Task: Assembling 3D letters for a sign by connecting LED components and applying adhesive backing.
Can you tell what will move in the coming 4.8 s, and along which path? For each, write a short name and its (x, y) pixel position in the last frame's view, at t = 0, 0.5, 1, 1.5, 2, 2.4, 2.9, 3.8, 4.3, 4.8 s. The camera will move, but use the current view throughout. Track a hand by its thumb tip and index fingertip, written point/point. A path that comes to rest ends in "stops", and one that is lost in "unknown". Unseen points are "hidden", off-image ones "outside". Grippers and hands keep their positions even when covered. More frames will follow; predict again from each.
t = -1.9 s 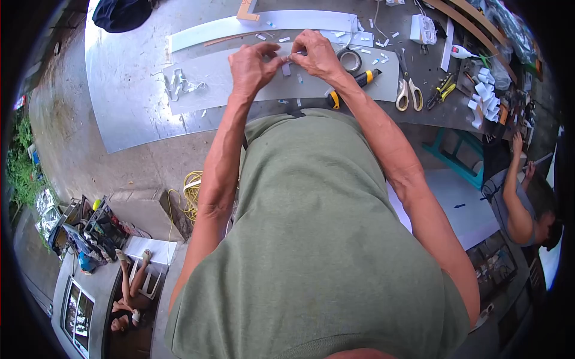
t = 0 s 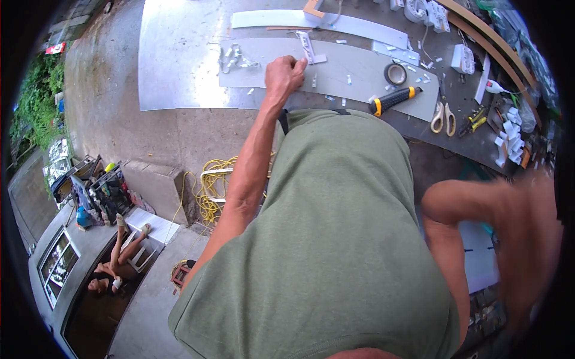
white L-shaped LED insert with wire: (309, 50) (312, 48) (324, 54) (325, 57) (326, 57) (328, 57) (322, 54) (324, 47) stops
left hand: (306, 63)/(299, 74) (328, 75)/(324, 82) (337, 79)/(336, 86) (340, 80)/(339, 84) (336, 81)/(337, 86) (337, 82)/(339, 85) (332, 76)/(333, 80) (331, 67)/(332, 54) (332, 63)/(331, 55) (333, 61)/(332, 57)

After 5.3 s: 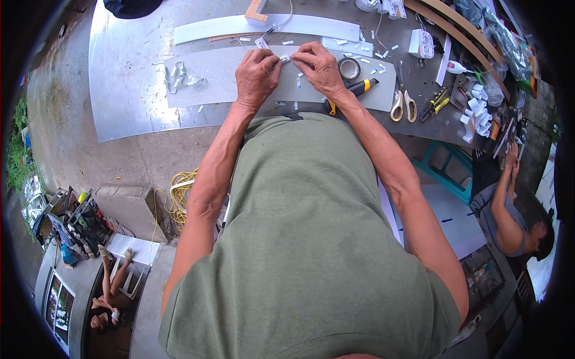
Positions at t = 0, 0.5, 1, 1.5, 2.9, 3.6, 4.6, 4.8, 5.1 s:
white L-shaped LED insert with wire: (268, 50) (268, 51) (268, 51) (267, 49) (268, 49) (266, 48) (272, 57) (274, 58) (278, 65)
left hand: (279, 64)/(278, 60) (279, 64)/(278, 59) (280, 64)/(278, 60) (279, 63)/(278, 59) (278, 65)/(278, 60) (275, 75)/(277, 57) (258, 65)/(260, 61) (261, 62)/(270, 61) (271, 70)/(281, 64)
right hand: (295, 62)/(293, 55) (296, 60)/(293, 55) (296, 58)/(294, 53) (295, 68)/(287, 59) (295, 71)/(284, 59) (303, 67)/(282, 56) (284, 70)/(285, 62) (287, 75)/(290, 68) (292, 85)/(292, 75)

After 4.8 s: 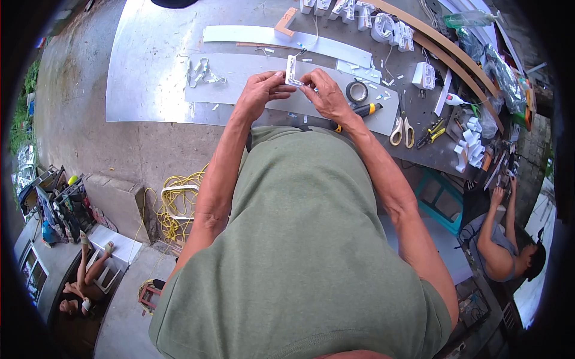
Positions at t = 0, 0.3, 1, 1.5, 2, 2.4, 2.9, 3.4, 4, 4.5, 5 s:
white L-shaped LED insert with wire: (292, 73) (295, 79) (301, 86) (305, 84) (305, 87) (306, 87) (308, 87) (311, 89) (303, 87) stops
left hand: (279, 75)/(286, 75) (288, 83)/(297, 79) (295, 93)/(301, 85) (302, 96)/(301, 81) (299, 96)/(304, 88) (302, 98)/(305, 88) (306, 96)/(308, 89) (307, 95)/(307, 92) (299, 85)/(302, 84) (298, 88)/(303, 84) (304, 91)/(307, 82)
right hand: (301, 91)/(305, 84) (305, 100)/(306, 90) (316, 92)/(308, 80) (310, 89)/(310, 86) (314, 94)/(314, 83) (314, 93)/(312, 88) (313, 93)/(311, 93) (312, 95)/(311, 98) (315, 103)/(315, 94) (311, 104)/(312, 94) (315, 98)/(316, 99)

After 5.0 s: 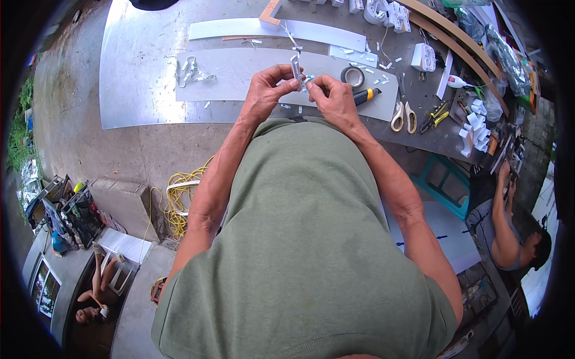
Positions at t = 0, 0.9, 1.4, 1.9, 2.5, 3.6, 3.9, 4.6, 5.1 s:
left hand: (296, 80)/(299, 71) (296, 80)/(300, 73) (295, 79)/(300, 71) (294, 80)/(300, 74) (303, 87)/(303, 72) (306, 90)/(304, 74) (303, 88)/(301, 73) (303, 91)/(301, 76) (300, 92)/(299, 78)

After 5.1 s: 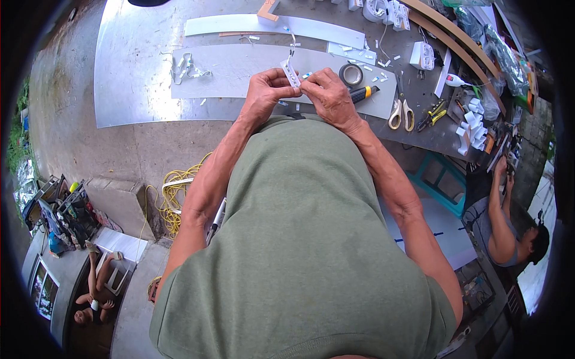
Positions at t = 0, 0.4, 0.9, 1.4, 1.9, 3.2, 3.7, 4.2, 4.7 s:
white L-shaped LED insert with wire: (291, 75) (296, 72) (298, 75) outside (269, 10) outside outside outside outside
L-shaped letter shell with tan face: (267, 12) (267, 12) (267, 12) (267, 12) (268, 16) outside outside outside outside
left hand: (298, 89)/(297, 75) (295, 80)/(301, 71) (295, 82)/(299, 74) (254, 50)/(258, 45) (254, 51)/(258, 47) outside outside outside outside
right hand: (310, 92)/(302, 84) (316, 85)/(310, 76) (310, 96)/(309, 82) (280, 23)/(287, 13) (265, 28)/(274, 22) outside outside outside outside

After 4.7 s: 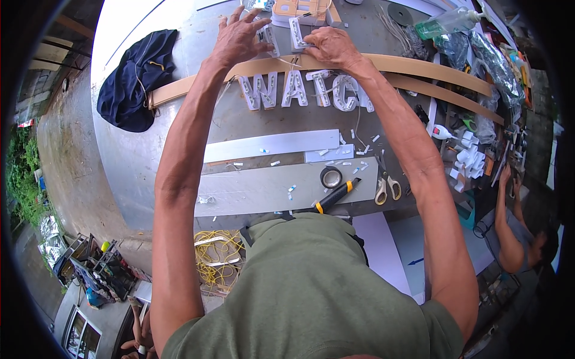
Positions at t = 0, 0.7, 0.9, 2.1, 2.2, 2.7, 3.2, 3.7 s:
V-shaped letter shell with tan face: (333, 14) (331, 13) (335, 9) (358, 19) (371, 23) (345, 127) (297, 162) (249, 155)
flat white V-shaped backing piece: hidden hidden hidden hidden hidden (359, 49) (354, 46) (320, 67)
left hand: (267, 49)/(268, 21) (270, 21)/(272, 8) (272, 34)/(271, 21) (323, 106)/(327, 96) (326, 109)/(328, 97) (343, 136)/(320, 85) (294, 161)/(290, 139) (232, 153)/(253, 140)
right hand: (303, 51)/(307, 43) (329, 22)/(339, 13) (330, 18)/(339, 12) (359, 29)/(369, 30) (370, 35)/(374, 36) (343, 135)/(345, 128) (358, 48)/(363, 40) (336, 49)/(330, 45)

